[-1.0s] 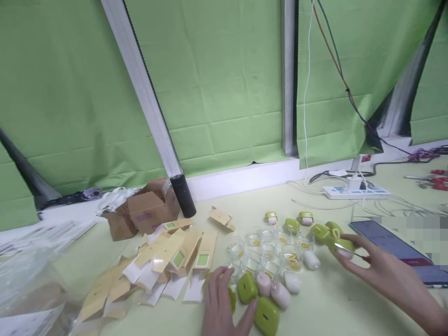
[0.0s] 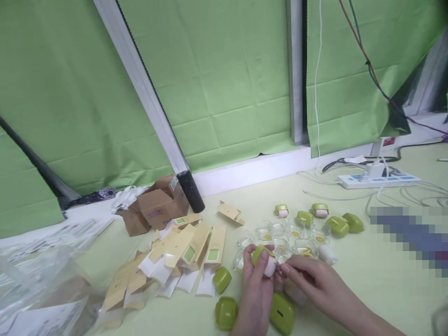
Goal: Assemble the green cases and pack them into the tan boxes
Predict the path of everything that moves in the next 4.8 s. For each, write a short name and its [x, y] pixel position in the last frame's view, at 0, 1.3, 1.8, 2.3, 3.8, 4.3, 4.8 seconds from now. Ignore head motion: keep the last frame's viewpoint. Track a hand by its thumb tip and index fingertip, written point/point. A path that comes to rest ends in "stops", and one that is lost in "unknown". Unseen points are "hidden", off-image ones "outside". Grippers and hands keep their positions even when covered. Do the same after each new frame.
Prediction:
green case shell: [260, 256] [266, 259] [268, 258] [275, 264] [238, 296] stops
green case shell: [353, 223] [353, 223] [353, 223] [353, 223] [314, 230] [252, 260] [264, 264]
white earbud case: [270, 266] [281, 270] [346, 246] [351, 243] stops
small red-handled screwdriver: [281, 267] [298, 266] [359, 247] [296, 266] [332, 234] [281, 268] [284, 265]
left hand: [264, 251]/[255, 247] [276, 263]/[261, 250] [258, 248]/[261, 244] unknown
right hand: [283, 266]/[292, 287] [281, 278]/[280, 263] [346, 248]/[351, 247] [282, 270]/[288, 283] [310, 239]/[305, 216] [281, 267]/[290, 284] [280, 265]/[285, 280]

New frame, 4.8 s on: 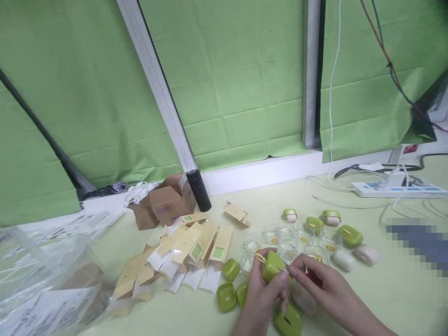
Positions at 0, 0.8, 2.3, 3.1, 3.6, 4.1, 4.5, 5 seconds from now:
green case shell: [273, 267] [273, 265] [287, 267] [287, 277] [260, 297] [237, 315] [221, 313] [221, 313]
green case shell: [350, 236] [350, 236] [350, 236] [350, 236] [350, 236] [352, 235] [319, 231] [272, 259]
white earbud case: hidden hidden [364, 276] [342, 276] stops
small red-handled screwdriver: [293, 270] [302, 263] [373, 274] [309, 289] [325, 255] [313, 259] [303, 263] [288, 269]
left hand: [286, 272]/[272, 253] [283, 267]/[273, 256] [289, 272]/[273, 247] [286, 276]/[270, 255] [269, 290]/[264, 270] [234, 318]/[238, 296] [269, 294]/[247, 257] [262, 252]/[266, 250]
right hand: [289, 270]/[293, 285] [297, 260]/[313, 282] [360, 281]/[352, 262] [292, 285]/[301, 304] [317, 262]/[316, 264] [349, 237]/[349, 229] [319, 231]/[315, 227] [290, 268]/[294, 291]

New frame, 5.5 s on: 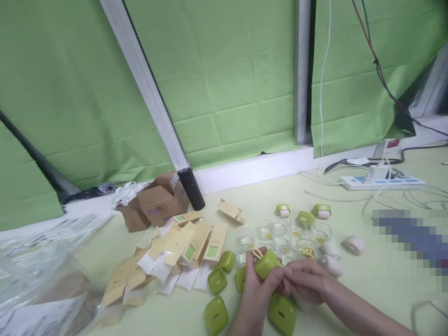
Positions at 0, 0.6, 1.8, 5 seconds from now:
green case shell: [267, 265] [267, 265] hidden [228, 312]
green case shell: [321, 209] [321, 209] [321, 209] [256, 250]
white earbud case: [323, 214] [323, 214] [323, 214] [257, 262]
small red-handled screwdriver: [285, 269] [285, 267] [300, 275] [289, 253]
right hand: [281, 269]/[290, 298] [282, 269]/[291, 297] [279, 278]/[279, 261] [286, 247]/[300, 282]

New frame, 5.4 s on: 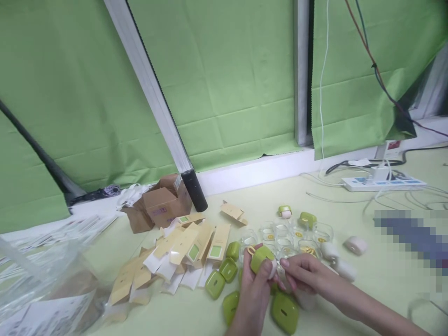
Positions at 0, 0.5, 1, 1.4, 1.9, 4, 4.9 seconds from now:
green case shell: [262, 259] [268, 264] [279, 264] [289, 264] [276, 264] [267, 316] [267, 316]
green case shell: [307, 220] [307, 220] [307, 220] [307, 220] [307, 220] [312, 204] [270, 257]
white earbud case: [272, 269] [273, 269] [274, 269] [334, 279] hidden [369, 261] [369, 261]
small red-handled screwdriver: [282, 263] [284, 267] [301, 263] [353, 275] [373, 257] hidden [287, 259]
left hand: [269, 259]/[262, 247] [280, 270]/[265, 251] unknown
right hand: [279, 261]/[297, 295] [282, 263]/[304, 297] [278, 264]/[280, 259] [337, 273]/[342, 278] [351, 259]/[351, 256] [302, 203]/[307, 208] [285, 258]/[300, 293]

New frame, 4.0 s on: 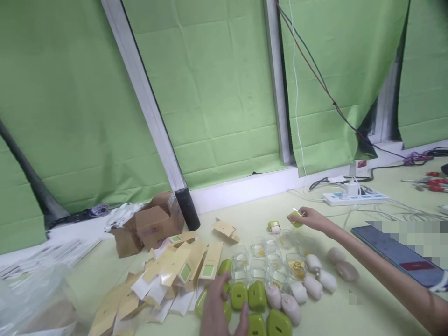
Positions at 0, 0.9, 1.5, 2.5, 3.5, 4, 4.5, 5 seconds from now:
green case shell: [297, 218] [258, 269] [262, 276] [257, 267] [274, 277] [254, 294] [231, 312] [205, 334]
green case shell: [274, 225] [274, 225] [274, 225] [274, 225] [274, 225] [274, 225] [269, 222] [258, 261]
white earbud case: hidden [268, 275] hidden [288, 253] [317, 240] stops
white earbud case: [276, 230] [276, 230] [276, 230] [276, 230] [276, 230] [276, 230] [272, 247] [267, 268]
small red-handled screwdriver: hidden [274, 270] [276, 277] [303, 255] [288, 280] [294, 236] [287, 245] [278, 258]
right hand: [288, 218]/[294, 223] [271, 269]/[286, 303] [274, 274]/[292, 308] [285, 255]/[285, 247] [283, 286]/[283, 288] [288, 235]/[289, 238] [262, 226]/[266, 221] [277, 255]/[289, 278]

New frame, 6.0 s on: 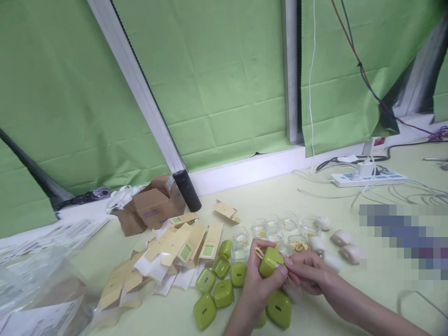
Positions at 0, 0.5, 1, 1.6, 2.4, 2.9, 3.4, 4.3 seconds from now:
green case shell: [271, 261] [263, 257] [265, 253] [266, 248] [276, 253] [178, 335] [190, 322] [212, 297]
white earbud case: hidden hidden [300, 215] [314, 217] stops
small red-handled screwdriver: [286, 263] [287, 251] [312, 217] [285, 252] [292, 254] [333, 237] [346, 244] [372, 260]
left hand: [286, 269]/[272, 250] [280, 259]/[268, 246] unknown
right hand: [284, 260]/[303, 289] [282, 258]/[290, 272] [292, 217]/[292, 218] [270, 253]/[272, 261] [279, 253]/[280, 257] [321, 238]/[319, 236] [392, 251]/[379, 231] unknown

